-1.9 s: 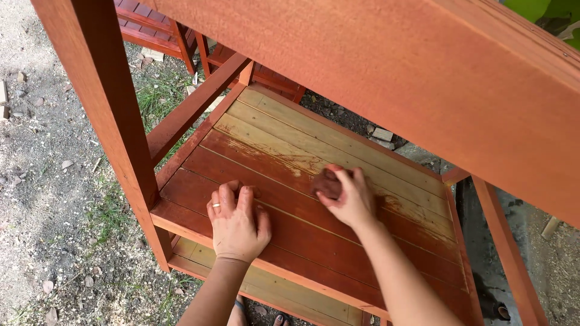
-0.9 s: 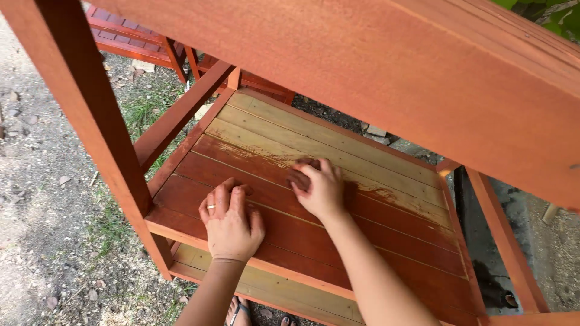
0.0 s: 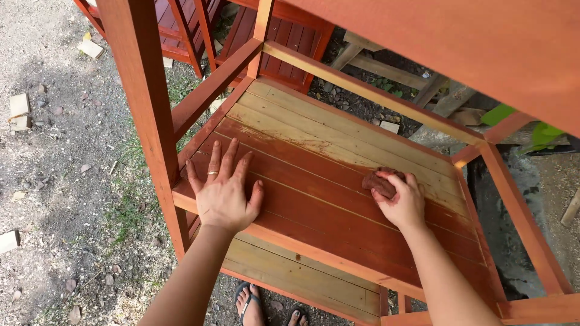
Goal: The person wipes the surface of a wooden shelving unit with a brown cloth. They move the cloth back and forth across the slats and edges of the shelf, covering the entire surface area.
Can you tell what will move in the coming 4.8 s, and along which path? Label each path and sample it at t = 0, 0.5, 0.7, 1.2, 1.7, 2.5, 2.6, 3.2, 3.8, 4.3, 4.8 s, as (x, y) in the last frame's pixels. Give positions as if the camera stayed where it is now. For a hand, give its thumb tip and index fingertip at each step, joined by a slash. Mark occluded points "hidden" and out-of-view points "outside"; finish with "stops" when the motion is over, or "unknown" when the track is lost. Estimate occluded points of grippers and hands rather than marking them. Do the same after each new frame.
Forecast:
brown cloth: (381, 185) (258, 136) (299, 156) (242, 131) (298, 157) (281, 132) (258, 118) (294, 132) (341, 152) (415, 187) (297, 131)
left hand: (257, 184)/(248, 154) (256, 186)/(240, 151) (244, 179)/(234, 154) (240, 177)/(228, 142) (239, 178)/(227, 143) (245, 181)/(237, 154) (246, 181)/(238, 155) (246, 182)/(237, 158) (239, 179)/(236, 161) (314, 211)/(306, 181) (301, 213)/(293, 173)
right hand: (372, 192)/(378, 174) (257, 152)/(256, 133) (297, 170)/(295, 152) (236, 146)/(235, 128) (296, 172)/(294, 154) (275, 144)/(276, 128) (251, 129)/(255, 115) (284, 144)/(291, 131) (336, 166)/(340, 152) (401, 191)/(410, 180) (291, 144)/(293, 132)

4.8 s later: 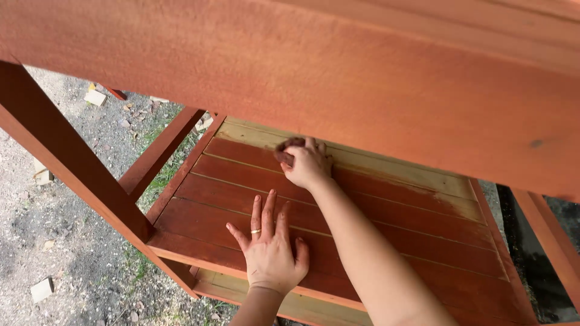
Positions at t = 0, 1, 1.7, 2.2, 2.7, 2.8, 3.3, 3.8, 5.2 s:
brown cloth: (289, 151) (363, 183) (416, 191) (476, 219) (453, 193) (403, 179) (389, 180) (432, 191) (240, 185)
left hand: (298, 244)/(285, 201) (295, 240)/(287, 200) (295, 241)/(289, 201) (301, 241)/(293, 203) (305, 237)/(292, 200) (302, 239)/(289, 201) (287, 237)/(280, 203) (304, 237)/(294, 204) (180, 280)/(180, 256)
right hand: (284, 166)/(285, 153) (364, 188)/(371, 173) (413, 195)/(420, 182) (469, 230)/(481, 217) (438, 201)/(455, 190) (389, 188)/(399, 177) (382, 193)/(385, 176) (416, 202)/(432, 185) (228, 208)/(241, 183)

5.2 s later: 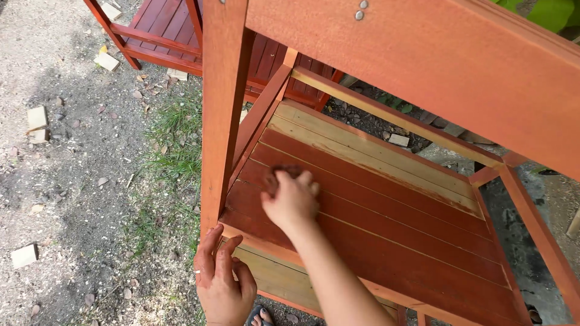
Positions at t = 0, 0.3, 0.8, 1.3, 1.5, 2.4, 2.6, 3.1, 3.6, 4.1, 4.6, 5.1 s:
brown cloth: (281, 179) (279, 210) (474, 286) (364, 266) (467, 289) (228, 197) (233, 212) (328, 154) (341, 138) (355, 151) (272, 111) (273, 115)
left hand: (231, 262)/(236, 239) (235, 253)/(239, 231) (319, 251)/(327, 229) (312, 253)/(317, 234) (330, 254)/(337, 235) (273, 280)/(273, 256) (269, 278)/(267, 256) (293, 201)/(287, 180) (300, 191)/(289, 158) (291, 197)/(272, 169) (294, 202)/(276, 171) (295, 203)/(278, 170)
right hand: (268, 199)/(281, 177) (272, 239)/(278, 205) (464, 301)/(476, 277) (372, 292)/(365, 264) (460, 302)/(462, 278) (231, 216)/(223, 197) (247, 232)/(229, 219) (327, 167)/(327, 150) (331, 146)/(330, 130) (352, 163)/(349, 149) (264, 117)/(265, 99) (268, 122)/(266, 108)

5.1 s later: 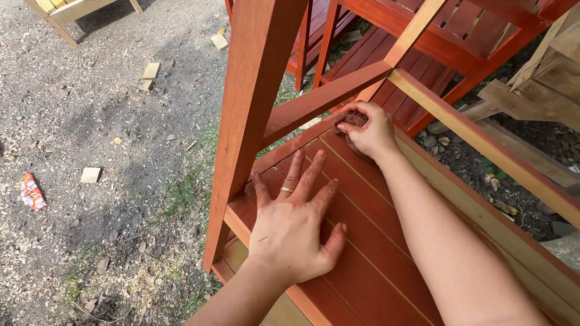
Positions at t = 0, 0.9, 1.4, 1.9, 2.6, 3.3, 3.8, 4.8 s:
brown cloth: (353, 120) (374, 141) (455, 201) (350, 122) outside (546, 303) (406, 173) (468, 239)
left hand: (339, 230)/(334, 179) (337, 230)/(330, 186) (335, 221)/(325, 183) (331, 222)/(323, 184) outside/(428, 307) outside/(418, 298) outside/(431, 303) outside/(396, 279)
right hand: (343, 127)/(348, 111) (364, 144)/(372, 128) (446, 204)/(450, 185) (343, 126)/(346, 108) outside (538, 315)/(542, 295) (399, 170)/(405, 155) (462, 256)/(465, 242)

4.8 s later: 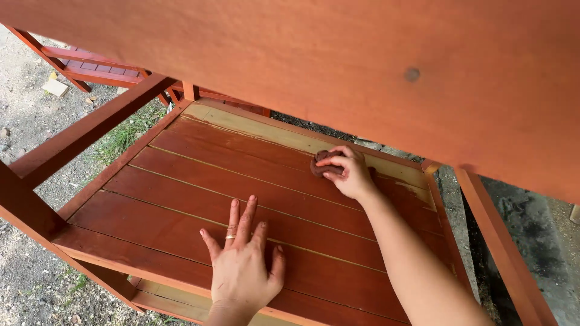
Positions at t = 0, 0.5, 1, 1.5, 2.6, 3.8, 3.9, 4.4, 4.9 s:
brown cloth: (327, 164) (417, 185) (417, 183) (444, 200) (399, 164) (379, 154) (408, 162) (329, 138) (439, 179)
left hand: (273, 250)/(262, 221) (274, 251)/(261, 221) (277, 249)/(268, 222) (358, 284)/(352, 252) (291, 256)/(282, 223) (312, 203)/(298, 167) (300, 182)/(287, 151) (279, 173)/(265, 162) (282, 173)/(263, 168)
right hand: (330, 178)/(325, 167) (407, 196)/(408, 185) (419, 194)/(417, 186) (443, 208)/(445, 199) (396, 164)/(396, 155) (378, 162)/(376, 153) (408, 165)/(407, 156) (323, 142)/(319, 128) (439, 180)/(439, 168)

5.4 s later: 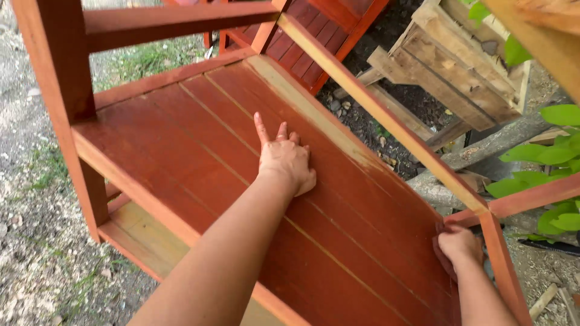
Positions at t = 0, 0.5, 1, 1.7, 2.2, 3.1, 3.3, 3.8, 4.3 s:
brown cloth: (442, 238) (388, 178) (376, 171) (264, 67) (397, 185) (435, 228) (401, 194) (394, 187) (326, 114)
left hand: (311, 170)/(301, 153) (310, 169)/(300, 157) (254, 130)/(244, 130) (258, 140)/(257, 132) (250, 138)/(248, 138) (253, 139)/(249, 138) (255, 138)/(255, 131) (251, 139)/(250, 136) (253, 139)/(252, 135)
right hand: (437, 229)/(443, 222) (383, 174)/(387, 163) (375, 180)/(371, 164) (251, 64)/(250, 49) (392, 180)/(397, 173) (425, 216)/(430, 210) (389, 184)/(388, 176) (385, 180)/(384, 171) (314, 113)/(315, 103)

